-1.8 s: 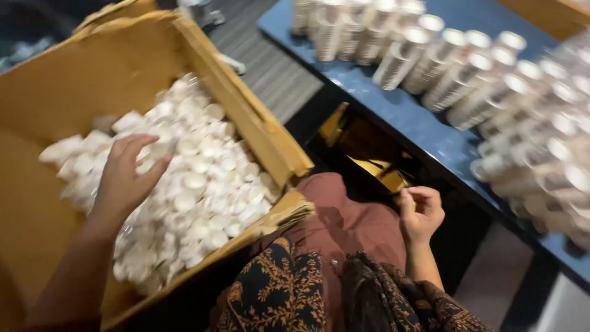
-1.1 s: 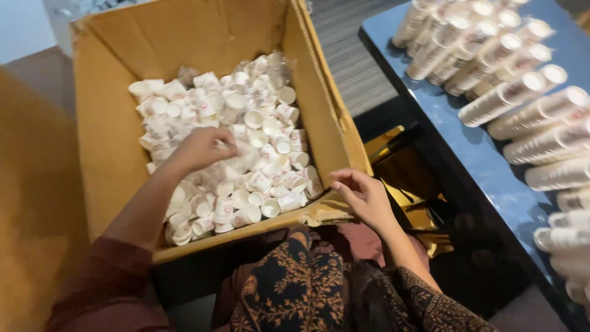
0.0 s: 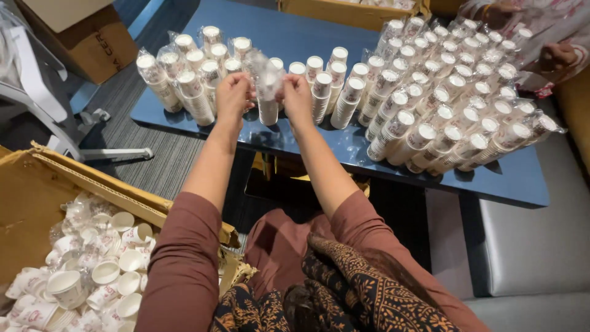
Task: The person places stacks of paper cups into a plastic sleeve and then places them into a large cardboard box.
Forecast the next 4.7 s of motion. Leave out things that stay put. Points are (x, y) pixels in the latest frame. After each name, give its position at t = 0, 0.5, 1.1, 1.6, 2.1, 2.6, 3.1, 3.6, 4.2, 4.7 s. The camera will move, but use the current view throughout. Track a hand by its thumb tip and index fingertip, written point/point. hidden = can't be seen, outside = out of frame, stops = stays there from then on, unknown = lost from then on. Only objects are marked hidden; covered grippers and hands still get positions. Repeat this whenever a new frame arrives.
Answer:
stack of white paper cups: (268, 100) (268, 114) (286, 111) (304, 181) (242, 163) (281, 170) (286, 157) (242, 96) (230, 97) (230, 97)
clear plastic sleeve: (264, 76) (260, 92) (292, 105) (306, 182) (238, 165) (281, 171) (288, 156) (241, 96) (230, 97) (230, 97)
clear plastic sleeve: hidden hidden hidden hidden hidden hidden hidden (76, 317) outside outside
left hand: (248, 78)/(250, 76) (255, 113)/(259, 113) (257, 107)/(261, 105) (273, 144)/(276, 144) (279, 135)/(276, 121) (278, 140)/(271, 138) (239, 141)/(258, 146) (35, 291)/(40, 279) outside outside
right hand: (284, 79)/(282, 77) (281, 111)/(282, 110) (285, 121)/(280, 117) (288, 140)/(287, 137) (279, 137)/(279, 134) (287, 132)/(287, 130) (250, 167)/(261, 135) (236, 117)/(252, 101) (258, 169)/(259, 156) (244, 211)/(242, 197)

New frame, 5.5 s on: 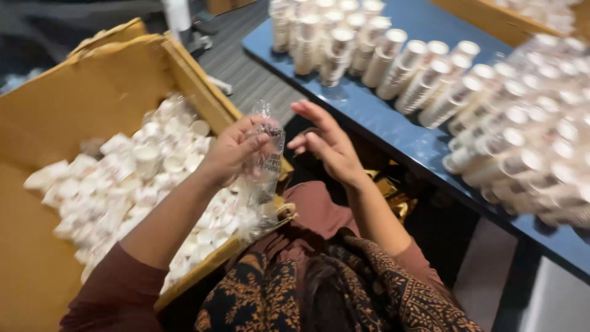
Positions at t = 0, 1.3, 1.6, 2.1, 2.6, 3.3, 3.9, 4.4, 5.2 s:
stack of white paper cups: (449, 102) (449, 102) (449, 102) (449, 102) (449, 102) (444, 100) (427, 113) (423, 121) (418, 120)
clear plastic sleeve: (264, 166) (367, 197) (349, 161) (419, 187) (462, 122) (471, 102) (452, 93) (449, 109) (431, 103)
left hand: (265, 137)/(272, 125) (368, 155)/(371, 160) (365, 144)/(360, 143) (380, 143)/(384, 148) (464, 81)/(464, 73) (444, 80)/(439, 75) (419, 94)/(419, 92) (412, 102)/(413, 107) (404, 111)/(398, 115)
right hand: (311, 136)/(304, 103) (376, 151)/(380, 137) (384, 174)/(385, 148) (404, 143)/(398, 142) (447, 110)/(442, 98) (448, 102)/(454, 97) (434, 113)/(432, 108) (428, 121)/(426, 112) (420, 130)/(419, 129)

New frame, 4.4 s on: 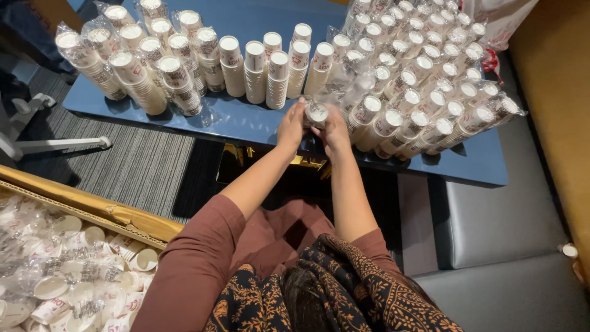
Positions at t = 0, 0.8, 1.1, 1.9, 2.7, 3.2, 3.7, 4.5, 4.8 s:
stack of white paper cups: (315, 118) (312, 117) (311, 115) (276, 180) (266, 182) (278, 187) (262, 180) (255, 186) (256, 123)
clear plastic sleeve: (337, 94) (321, 92) (313, 100) (273, 186) (264, 184) (278, 189) (264, 181) (259, 183) (257, 121)
left hand: (302, 100)/(307, 102) (300, 109)/(297, 114) (296, 119)/(291, 121) (272, 126)/(269, 124) (281, 139)/(277, 135) (294, 176)/(282, 153) (232, 139)/(249, 143) (245, 177)/(254, 174) (157, 201)/(152, 189)
right hand: (324, 111)/(320, 103) (323, 119)/(322, 118) (322, 124)/(321, 123) (306, 127)/(304, 124) (292, 139)/(289, 134) (286, 130)/(283, 127) (249, 194)/(265, 150) (239, 209)/(244, 169) (240, 139)/(256, 121)

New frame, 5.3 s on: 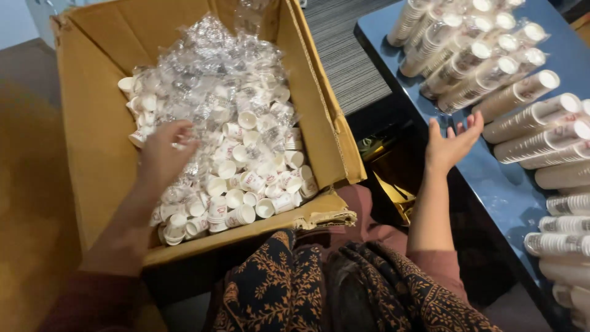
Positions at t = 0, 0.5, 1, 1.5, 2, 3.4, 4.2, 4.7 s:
stack of white paper cups: (542, 143) (542, 143) (542, 143) (542, 143) (542, 143) (498, 150) (473, 168) (443, 187)
clear plastic sleeve: hidden (273, 136) (356, 226) (427, 199) (481, 250) (548, 128) (477, 169) (445, 189)
left hand: (199, 144)/(191, 126) (258, 152)/(252, 141) (350, 156)/(370, 137) (448, 181)/(451, 176) (488, 186)/(501, 186) (510, 125)/(502, 131) (501, 150)/(495, 151) (510, 178)/(518, 167)
right hand: (429, 120)/(475, 110) (379, 174)/(385, 162) (378, 186)/(379, 168) (475, 214)/(482, 196) (511, 203)/(510, 196) (535, 147)/(530, 144) (537, 175)/(526, 166) (491, 175)/(497, 173)

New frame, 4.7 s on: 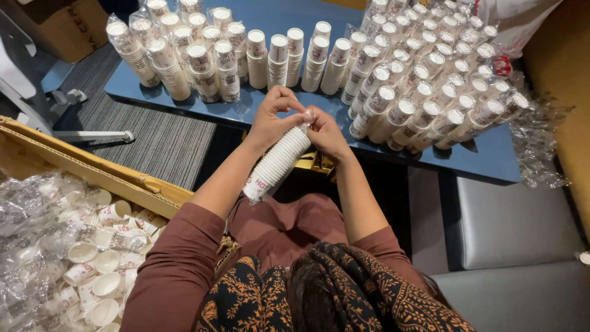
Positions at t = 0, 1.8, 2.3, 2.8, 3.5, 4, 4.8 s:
stack of white paper cups: (278, 163) (256, 89) (256, 89) (256, 89) (256, 89) (256, 89) (265, 7)
clear plastic sleeve: (276, 166) (256, 89) (256, 89) (256, 89) (256, 89) (256, 89) (265, 5)
clear plastic sleeve: hidden hidden (106, 248) (122, 197) (306, 202) (292, 183) (281, 175)
right hand: (299, 127)/(301, 122) (207, 144)/(215, 115) (137, 261)/(114, 227) (162, 186)/(150, 179) (329, 170)/(314, 152) (283, 122)/(302, 90) (265, 28)/outside

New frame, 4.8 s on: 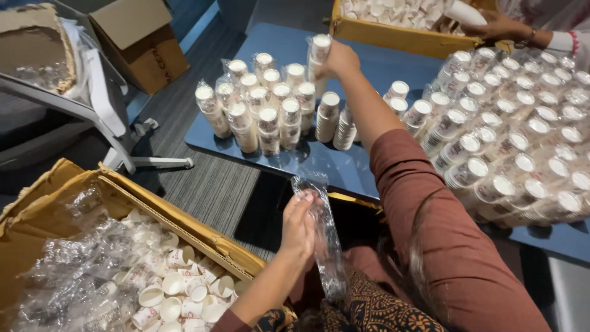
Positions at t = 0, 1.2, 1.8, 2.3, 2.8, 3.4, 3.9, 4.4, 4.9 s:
stack of white paper cups: (319, 63) (312, 86) stops
stack of white paper cups: (346, 129) (346, 129) (346, 129) (346, 129) (346, 129) (346, 129) (346, 129) (353, 125) (362, 140)
clear plastic sleeve: (319, 61) (312, 84) stops
clear plastic sleeve: (323, 235) (326, 236) (370, 246) (373, 242) (386, 211) (380, 66) (375, 80) (384, 80) (378, 88)
left hand: (309, 197)/(311, 194) (327, 188)/(335, 186) (357, 218)/(363, 195) (342, 187)/(339, 187) (335, 166)/(336, 162) (338, 100)/(337, 94) (338, 107)/(337, 99) (343, 112)/(341, 104) (348, 134)/(351, 122)
right hand: (316, 80)/(325, 49) (338, 215)/(336, 190) (361, 195)/(357, 193) (373, 205)/(365, 180) (350, 210)/(347, 193) (369, 101)/(369, 88) (362, 110)/(368, 88) (368, 112)/(360, 108) (360, 141)/(373, 126)

